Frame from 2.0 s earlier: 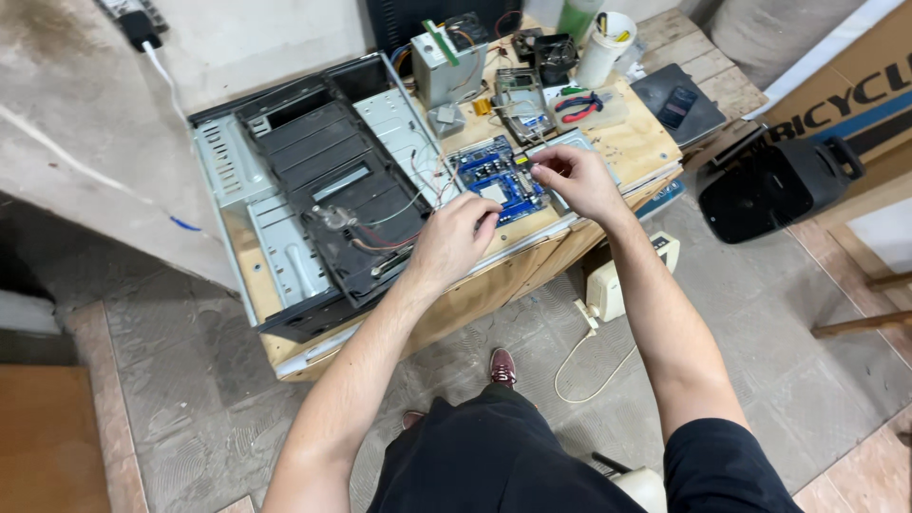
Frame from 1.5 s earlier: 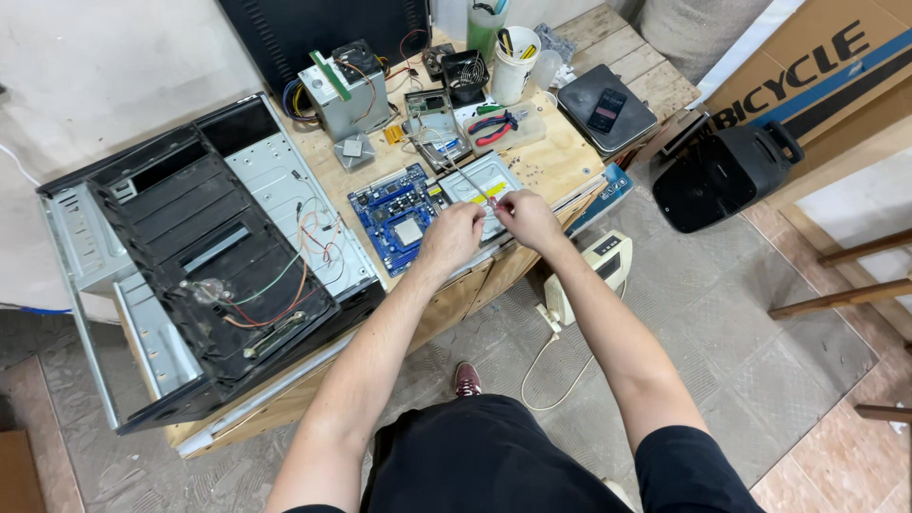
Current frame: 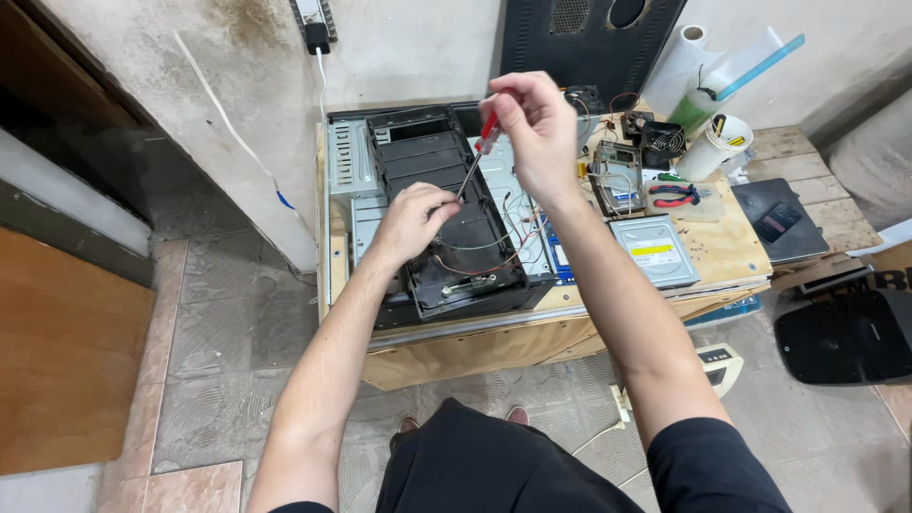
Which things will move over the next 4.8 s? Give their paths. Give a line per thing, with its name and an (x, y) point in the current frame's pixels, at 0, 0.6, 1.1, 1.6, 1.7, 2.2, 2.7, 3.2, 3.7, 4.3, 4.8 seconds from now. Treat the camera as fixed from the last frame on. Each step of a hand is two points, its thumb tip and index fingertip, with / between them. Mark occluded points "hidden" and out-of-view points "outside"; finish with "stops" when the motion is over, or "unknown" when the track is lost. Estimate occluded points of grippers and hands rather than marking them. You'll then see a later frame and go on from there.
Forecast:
red-handled screwdriver: (479, 154) (453, 167) (444, 169) (437, 191) (434, 191) (430, 186) (425, 180) (440, 183) stops
left hand: (458, 208)/(460, 204) (453, 227)/(454, 216) (450, 226)/(450, 215) (449, 221)/(452, 217) (451, 221)/(452, 218) (450, 221)/(449, 216) (454, 220)/(454, 217) (450, 218)/(457, 218) (454, 221)/(451, 225) (456, 221)/(459, 214) (462, 230)/(446, 229)
right hand: (495, 99)/(493, 90) (477, 111)/(453, 118) (459, 114)/(438, 128) (436, 123)/(458, 154) (435, 127)/(457, 155) (434, 100)/(432, 112) (405, 112)/(402, 141) (439, 161)/(460, 156) (405, 167)/(447, 189) (448, 175)/(446, 174) (408, 165)/(471, 177)

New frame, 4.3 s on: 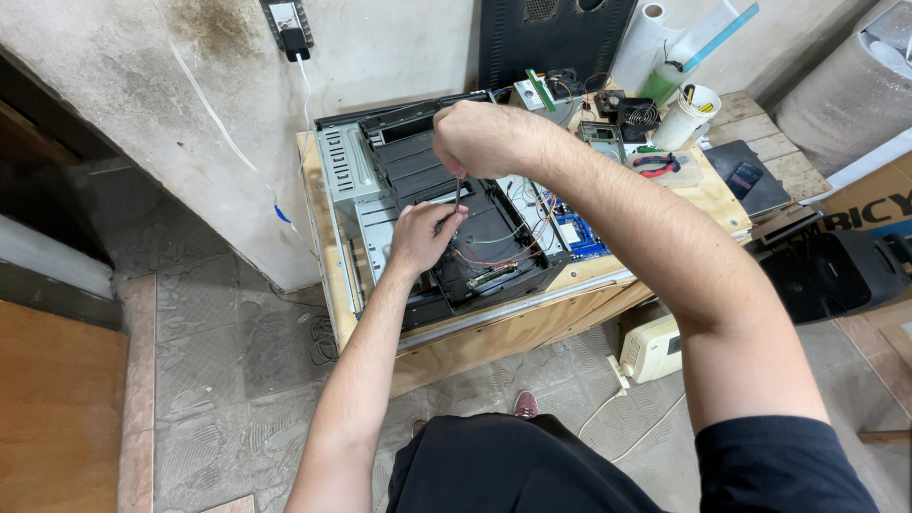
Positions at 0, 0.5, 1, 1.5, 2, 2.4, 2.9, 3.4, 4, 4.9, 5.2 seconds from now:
red-handled screwdriver: (460, 180) (459, 179) (466, 167) (465, 150) (424, 163) (425, 161) (424, 160) (424, 166) (419, 167) (426, 160) (435, 167)
left hand: (464, 214)/(466, 207) (469, 223)/(452, 224) (462, 215)/(463, 207) (465, 217)/(458, 195) (426, 192)/(433, 181) (428, 193)/(428, 178) (426, 193)/(431, 181) (424, 197)/(433, 190) (429, 198)/(433, 194) (423, 195)/(433, 182) (432, 197)/(429, 194)
right hand: (460, 168)/(457, 167) (421, 162)/(486, 167) (476, 143)/(463, 157) (475, 127)/(466, 131) (414, 146)/(430, 141) (409, 144)/(429, 135) (410, 146)/(429, 138) (406, 155)/(438, 147) (418, 167)/(411, 163) (449, 133)/(422, 157) (384, 151)/(430, 127)

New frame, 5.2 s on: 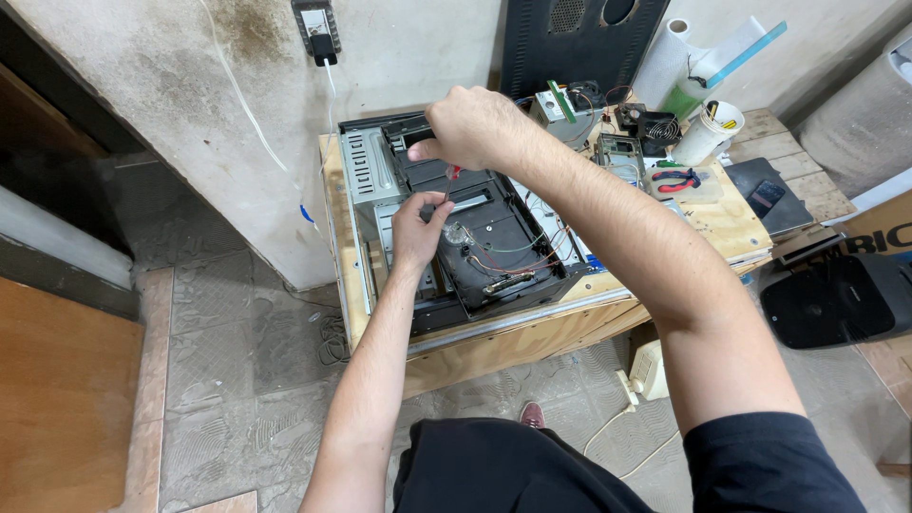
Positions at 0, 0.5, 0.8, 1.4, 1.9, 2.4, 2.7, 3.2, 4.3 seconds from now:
red-handled screwdriver: (455, 174) (446, 172) (460, 175) (470, 162) (499, 163) (546, 178) (565, 201) (649, 198) (778, 253)
left hand: (449, 203)/(446, 200) (442, 203)/(451, 193) (453, 205)/(452, 201) (455, 207)/(449, 191) (457, 215)/(457, 210) (482, 227)/(488, 227) (487, 234)/(488, 237) (534, 213)/(536, 213) (700, 233)/(705, 235)
right hand: (405, 156)/(451, 135) (457, 157)/(429, 158) (428, 167)/(452, 136) (460, 157)/(485, 148) (511, 153)/(526, 145) (577, 183)/(571, 188) (604, 211)/(596, 212) (684, 219)/(666, 219) (784, 275)/(778, 268)

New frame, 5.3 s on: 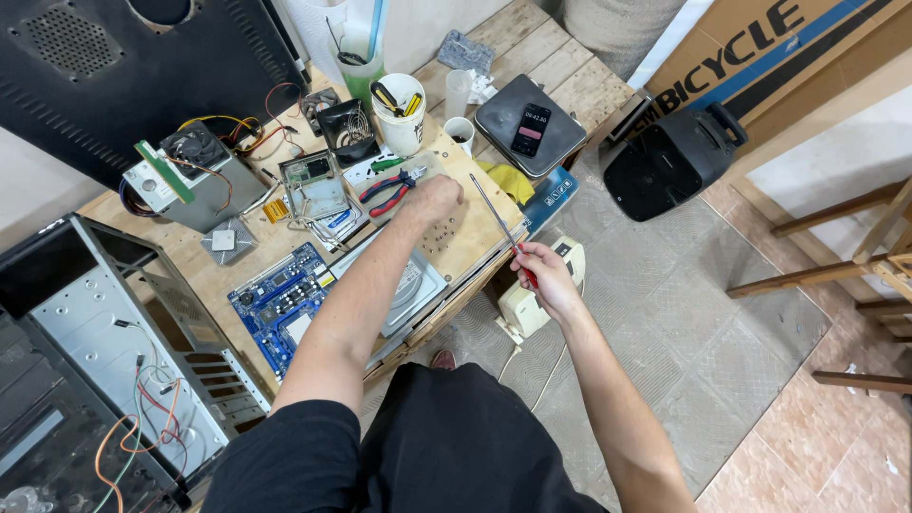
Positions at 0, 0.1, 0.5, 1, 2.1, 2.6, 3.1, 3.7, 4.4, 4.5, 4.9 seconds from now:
red-handled screwdriver: (507, 234) (505, 231) (505, 230) (510, 232) (446, 327) (397, 298) (382, 264) (320, 388) stops
black plastic computer front panel: (36, 435) (36, 435) (36, 435) (36, 435) (36, 435) (36, 435) (36, 435) (36, 435) (36, 435) (36, 435) outside
clear plastic power button with wires: (21, 500) (21, 500) (21, 500) (21, 500) (21, 500) (21, 500) (21, 500) (21, 500) outside outside outside
left hand: (448, 204)/(459, 209) (453, 204)/(466, 205) (464, 219)/(469, 219) (460, 219)/(464, 219) (438, 310)/(435, 304) (398, 424)/(401, 412) outside outside outside outside outside
right hand: (518, 256)/(515, 248) (516, 252)/(513, 244) (516, 250)/(513, 244) (524, 252)/(520, 244) (467, 363)/(465, 344) (406, 322)/(413, 313) (396, 289)/(410, 274) outside (9, 465)/(22, 443) outside (37, 466)/(21, 475)

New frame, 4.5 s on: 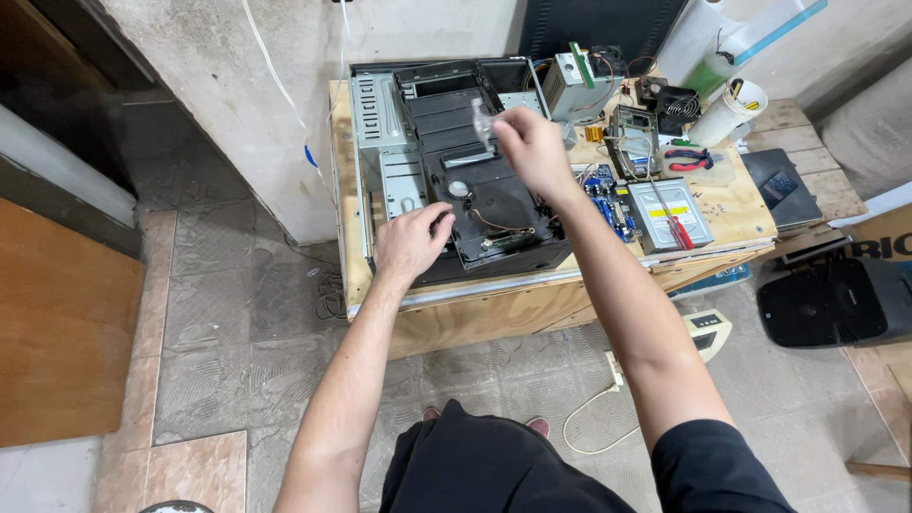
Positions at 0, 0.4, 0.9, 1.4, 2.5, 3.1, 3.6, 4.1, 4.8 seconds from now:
black plastic computer front panel: (465, 157) (462, 153) (437, 148) (423, 151) stops
clear plastic power button with wires: (483, 125) (650, 103) (780, 82) (872, 71) (660, 214) (514, 291) (502, 331) (493, 323) (436, 276)
left hand: (449, 218)/(451, 211) (443, 209)/(437, 203) (393, 195)/(385, 172) (415, 185)/(404, 166) (496, 224)/(486, 178) (514, 290)/(527, 266) (518, 303)/(513, 307) (528, 286)/(529, 302) (441, 219)/(450, 234)
right hand: (490, 128)/(488, 125) (661, 115)/(633, 120) (782, 105)/(748, 86) (872, 101)/(814, 94) (701, 208)/(696, 211) (531, 293)/(528, 269) (555, 254)/(552, 262) (533, 302)/(524, 256) (594, 256)/(594, 264)

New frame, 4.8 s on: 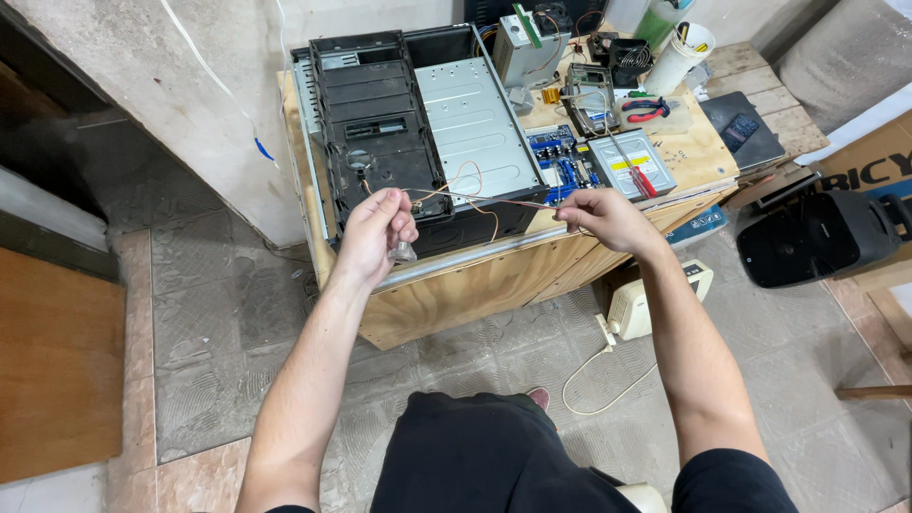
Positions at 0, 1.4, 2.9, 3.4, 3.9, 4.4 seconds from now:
clear plastic power button with wires: (402, 249) (368, 201) (618, 46) (616, 33) (620, 42) (625, 17)
left hand: (398, 191)/(410, 206) (338, 134)/(357, 147) (608, 52)/(604, 56) (598, 49)/(596, 51) (607, 46)/(605, 50) (596, 6)/(591, 11)
right hand: (558, 211)/(559, 221) (604, 164)/(603, 180) (658, 64)/(653, 54) (642, 78)/(633, 74) (636, 63)/(629, 62) (579, 46)/(573, 48)

